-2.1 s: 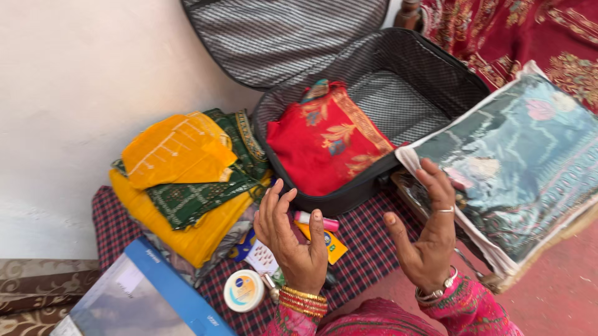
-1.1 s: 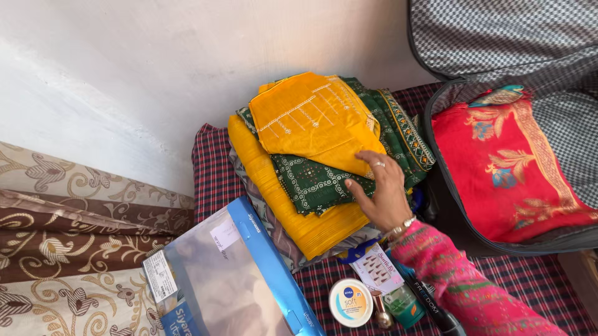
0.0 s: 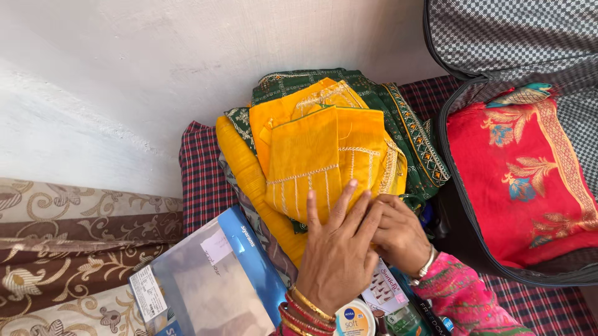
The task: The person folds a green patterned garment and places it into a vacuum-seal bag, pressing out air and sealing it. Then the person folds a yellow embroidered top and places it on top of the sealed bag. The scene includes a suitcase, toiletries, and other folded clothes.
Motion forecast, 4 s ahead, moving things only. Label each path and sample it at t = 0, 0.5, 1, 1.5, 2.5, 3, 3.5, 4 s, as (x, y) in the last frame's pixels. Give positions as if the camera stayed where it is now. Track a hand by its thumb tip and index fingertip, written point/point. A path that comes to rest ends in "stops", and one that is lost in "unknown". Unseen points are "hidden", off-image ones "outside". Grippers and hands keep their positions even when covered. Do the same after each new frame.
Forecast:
yellow embroidered blouse: (327, 154) (342, 183) (357, 235) (353, 275) (328, 244) (322, 220) (319, 221) (336, 216)
left hand: (374, 245)/(379, 198) (391, 283)/(371, 274) outside outside/(6, 326) (210, 177)/(188, 157) (278, 265)/(245, 253) (289, 290)/(279, 287) (336, 271)/(331, 256)
right hand: (363, 241)/(358, 226) (446, 236)/(466, 232) outside/(445, 213) outside (471, 115)/(475, 77) (365, 274)/(353, 261) (361, 283)/(362, 274) (361, 267)/(364, 254)

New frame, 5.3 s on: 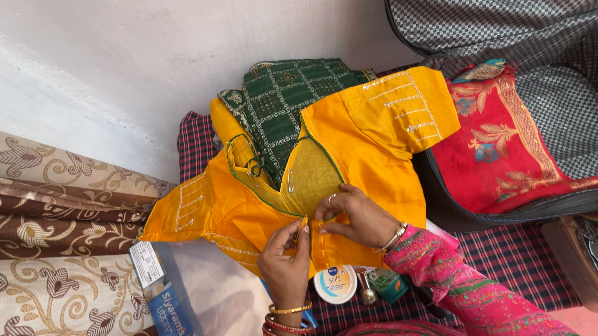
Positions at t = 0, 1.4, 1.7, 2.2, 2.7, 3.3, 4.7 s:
left hand: (304, 232)/(300, 223) (315, 238)/(315, 227) (315, 240)/(315, 229) (317, 243)/(317, 228) (314, 244)/(308, 236) (311, 250)/(304, 238) (317, 248)/(312, 239)
right hand: (326, 235)/(322, 222) (326, 222)/(341, 217) (328, 224)/(345, 219) (331, 223)/(348, 221) (342, 215)/(349, 208) (352, 241)/(352, 237) (325, 247)/(330, 226)

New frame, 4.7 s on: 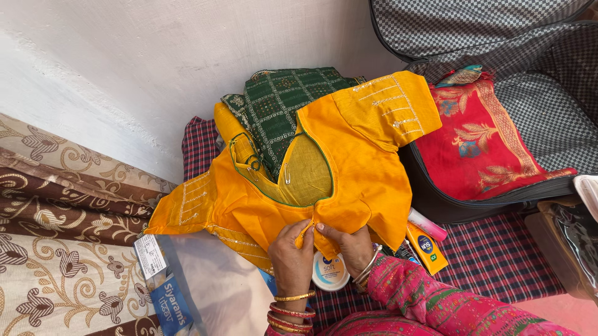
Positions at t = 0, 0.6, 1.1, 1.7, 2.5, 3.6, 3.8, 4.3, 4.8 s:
left hand: (311, 228)/(307, 221) (319, 239)/(317, 222) (308, 238)/(303, 225) (321, 243)/(317, 233) (317, 247)/(307, 245) (316, 265)/(321, 248) (312, 266)/(313, 257) (292, 262)/(254, 237) (260, 246)/(246, 230)
right hand: (319, 228)/(324, 210) (329, 225)/(335, 207) (328, 230)/(328, 212) (330, 238)/(331, 222) (333, 241)/(329, 229) (341, 238)/(337, 232) (345, 264)/(349, 280) (373, 239)/(358, 212) (387, 235)/(382, 198)

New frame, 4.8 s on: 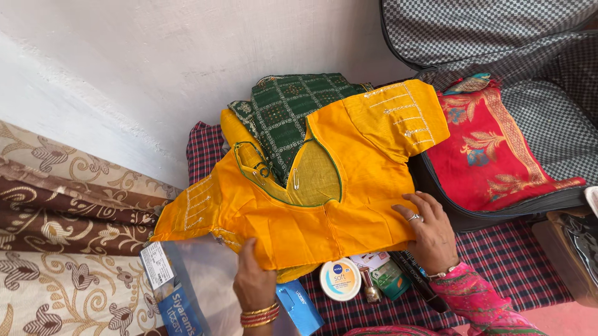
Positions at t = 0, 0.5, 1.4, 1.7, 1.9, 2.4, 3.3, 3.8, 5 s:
yellow embroidered blouse: (314, 183) (305, 188) (316, 210) (308, 204) (319, 201) (314, 203) (314, 215) (312, 216) (307, 219)
left hand: (269, 254)/(254, 238) (220, 281)/(227, 261) (267, 300)/(266, 287) (256, 285)/(243, 284) (268, 287)/(263, 289) (240, 294)/(235, 294) (278, 298)/(225, 256) (276, 301)/(221, 258) (259, 296)/(214, 261)
right hand: (398, 243)/(394, 206) (403, 212)/(407, 191) (359, 215)/(348, 178) (227, 187)/(226, 161) (235, 190)/(239, 166) (242, 165)/(233, 154) (243, 257)/(221, 222) (241, 275)/(230, 230) (245, 278)/(246, 241)

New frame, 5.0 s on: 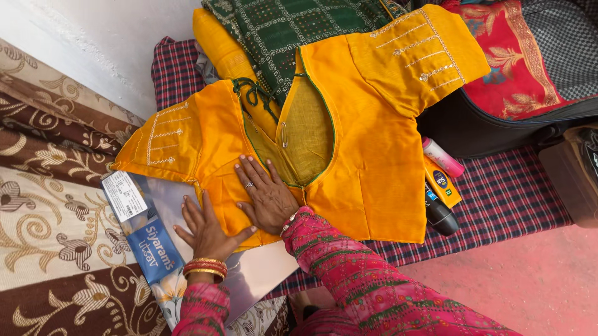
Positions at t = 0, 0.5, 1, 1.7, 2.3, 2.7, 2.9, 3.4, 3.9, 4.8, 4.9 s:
yellow embroidered blouse: (304, 145) (313, 140) (307, 137) (300, 142) (303, 145) (310, 148) (314, 145) (332, 127) (321, 139) (311, 153) (312, 150)
left hand: (252, 228)/(201, 194) (189, 157)/(186, 159) (230, 215)/(217, 217) (280, 212)/(251, 178) (319, 202)/(289, 158) (330, 97)/(305, 57) (313, 79)/(302, 62) (341, 42)/(322, 16) (332, 85)/(324, 61) (241, 106)/(236, 94) (241, 102)/(234, 100)
right hand: (239, 205)/(239, 164) (240, 205)/(238, 164) (238, 204)/(236, 163) (274, 202)/(264, 169) (408, 98)/(445, 59) (445, 69)/(460, 63) (470, 57)/(467, 40) outside (379, 61)/(386, 15) (359, 73)/(362, 49) (364, 71)/(367, 50)

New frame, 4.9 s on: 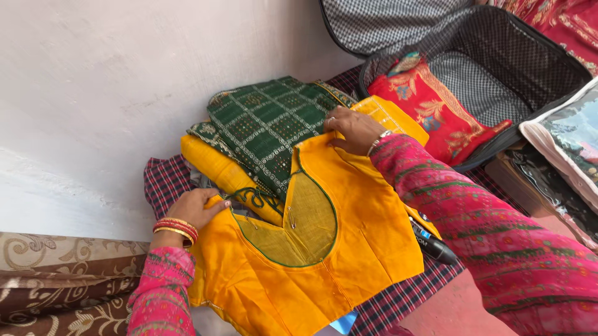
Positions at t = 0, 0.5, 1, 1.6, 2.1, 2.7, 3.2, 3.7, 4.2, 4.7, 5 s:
yellow embroidered blouse: (306, 227) (312, 232) (331, 151) (365, 191) (388, 203) (365, 149) (327, 157) (326, 157) (288, 165) (271, 175) (270, 176)
left hand: (227, 203)/(218, 200) (222, 195)/(215, 188) (194, 117)/(173, 113) (304, 27)/(263, 69) (370, 137)/(368, 92) (236, 174)/(228, 143) (165, 195)/(161, 176) (174, 196)/(235, 185) (196, 230)/(197, 223) (174, 235)/(173, 229) (178, 236)/(176, 229)
right hand: (330, 147)/(327, 130) (380, 128)/(372, 113) (413, 38)/(395, 28) (349, 84)/(320, 71) (393, 115)/(354, 79) (420, 61)/(413, 35) (405, 69)/(388, 52) (320, 69)/(316, 60) (276, 78)/(273, 60) (273, 150)/(276, 115) (283, 125)/(289, 96)

